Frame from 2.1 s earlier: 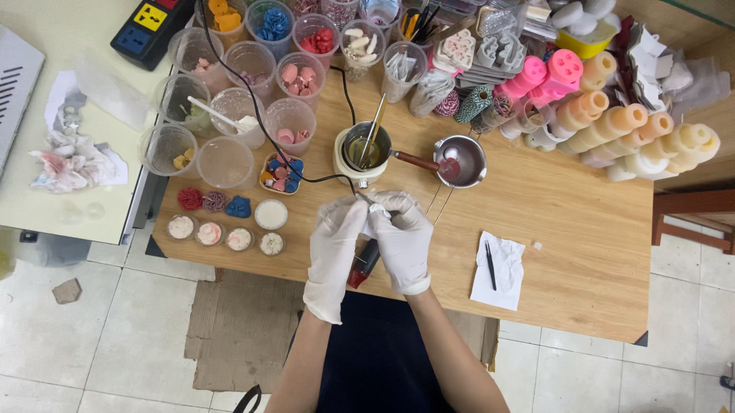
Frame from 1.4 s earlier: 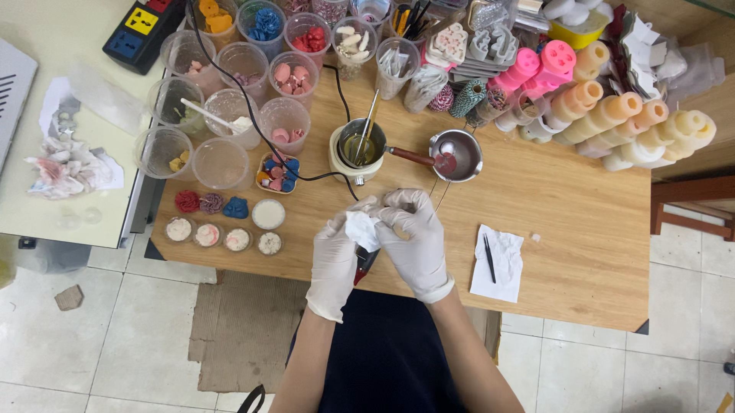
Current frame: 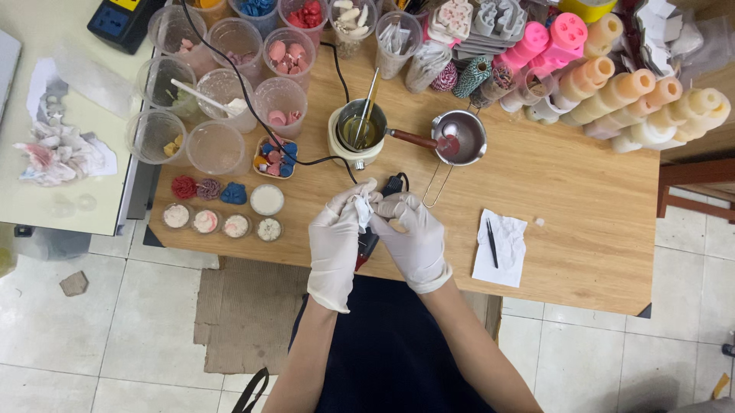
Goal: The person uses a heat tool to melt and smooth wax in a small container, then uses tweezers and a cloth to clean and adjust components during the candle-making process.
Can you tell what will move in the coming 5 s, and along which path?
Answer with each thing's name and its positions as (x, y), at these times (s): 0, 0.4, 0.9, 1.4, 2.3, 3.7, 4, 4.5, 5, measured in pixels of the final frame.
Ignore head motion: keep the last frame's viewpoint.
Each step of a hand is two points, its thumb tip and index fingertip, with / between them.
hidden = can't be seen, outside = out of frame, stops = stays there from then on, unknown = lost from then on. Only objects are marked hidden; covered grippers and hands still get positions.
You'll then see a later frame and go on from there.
crumpled white tissue: (363, 211) (362, 209) (359, 210) (359, 211) (354, 217) (361, 197) (348, 215) (326, 219) (335, 215)
small glass vial with dark end: hidden hidden hidden hidden hidden (278, 200) (115, 223) (85, 209) (91, 216)
left hand: (359, 196)/(371, 183) (360, 194)/(370, 183) (359, 194)/(368, 183) (356, 196)/(364, 186) (356, 202)/(361, 190) (262, 195)/(280, 188) (130, 214)/(113, 212) (103, 203)/(62, 208) (300, 264)/(292, 225)
right hand: (373, 217)/(384, 213) (371, 207)/(378, 210) (369, 205)/(374, 210) (365, 207)/(371, 209) (359, 214)/(367, 217) (387, 197)/(380, 199) (367, 211)/(365, 210) (337, 220)/(341, 219) (375, 232)/(373, 221)

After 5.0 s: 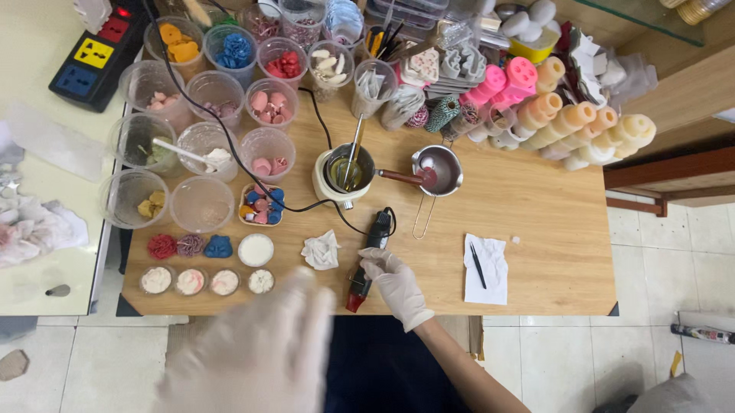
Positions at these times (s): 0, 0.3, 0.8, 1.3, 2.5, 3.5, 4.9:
black heat gun with red nozzle: (370, 256) (370, 256) (370, 256) (373, 255) (453, 63) (418, 68) (426, 121)
left hand: (317, 322)/(303, 283) (404, 375)/(409, 335) (362, 280)/(341, 283) (382, 263)/(362, 235) (351, 70)/(348, 27) (348, 125)/(355, 128) (348, 133)/(347, 136)
right hand: (365, 266)/(361, 256) (406, 274)/(404, 263) (400, 281)/(400, 281) (407, 285)/(401, 276) (477, 7)/(473, 7) (443, 22)/(435, 35) (480, 88)/(473, 90)

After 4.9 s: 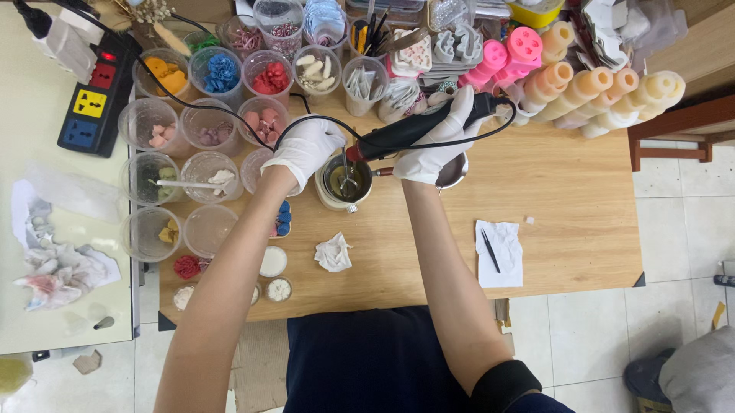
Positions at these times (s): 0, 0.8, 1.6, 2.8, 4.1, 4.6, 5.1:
black heat gun with red nozzle: (416, 128) (423, 142) (417, 149) hidden hidden hidden (423, 152)
right hand: (471, 87)/(464, 88) (491, 115)/(467, 121) (484, 118)/(458, 128) unknown

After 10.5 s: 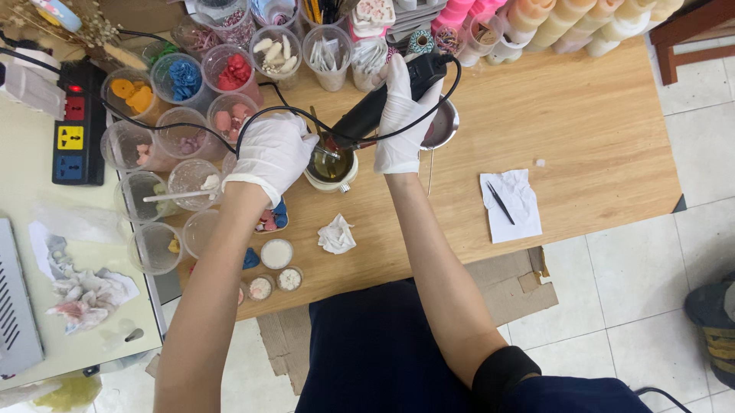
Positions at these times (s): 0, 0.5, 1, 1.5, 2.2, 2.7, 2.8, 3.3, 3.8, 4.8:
black heat gun with red nozzle: (377, 107) (372, 101) (374, 93) (368, 98) (383, 108) (383, 120) (385, 123) (391, 128) stops
left hand: (317, 139)/(299, 143) (316, 146)/(299, 145) (313, 150)/(296, 150) (306, 152)/(296, 150) (313, 150)/(301, 147) (310, 144)/(300, 146) (308, 142)/(300, 145) (305, 134)/(297, 141) (300, 130)/(293, 142) (299, 127)/(291, 139)
right hand: (397, 61)/(409, 57) (383, 58)/(394, 53) (382, 55)/(414, 42) (375, 56)/(392, 46) (400, 66)/(407, 61) (396, 85)/(412, 80) (401, 87)/(417, 83) (415, 91)/(423, 95) stops

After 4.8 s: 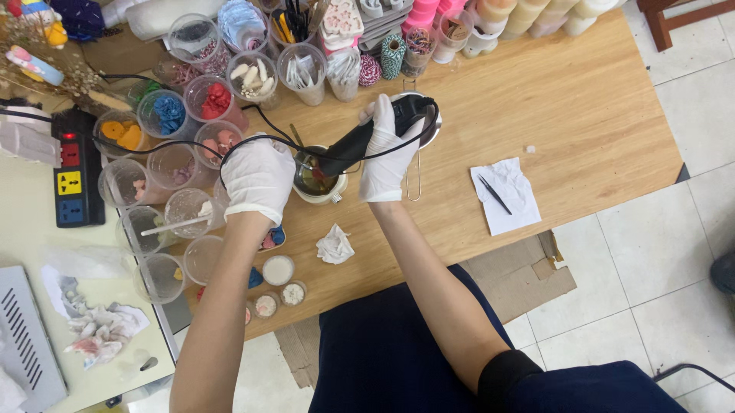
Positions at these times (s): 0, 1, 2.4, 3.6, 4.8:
black heat gun with red nozzle: (364, 140) (378, 123) (374, 121) (375, 133) (391, 234)
left hand: (279, 143)/(273, 156) (290, 164)/(280, 168) (282, 164)/(281, 160) (288, 159)/(281, 159) (278, 170)/(278, 169)
right hand: (383, 96)/(393, 99) (402, 80)/(402, 87) (398, 77)/(396, 86) (413, 96)/(411, 97) (365, 220)/(369, 211)

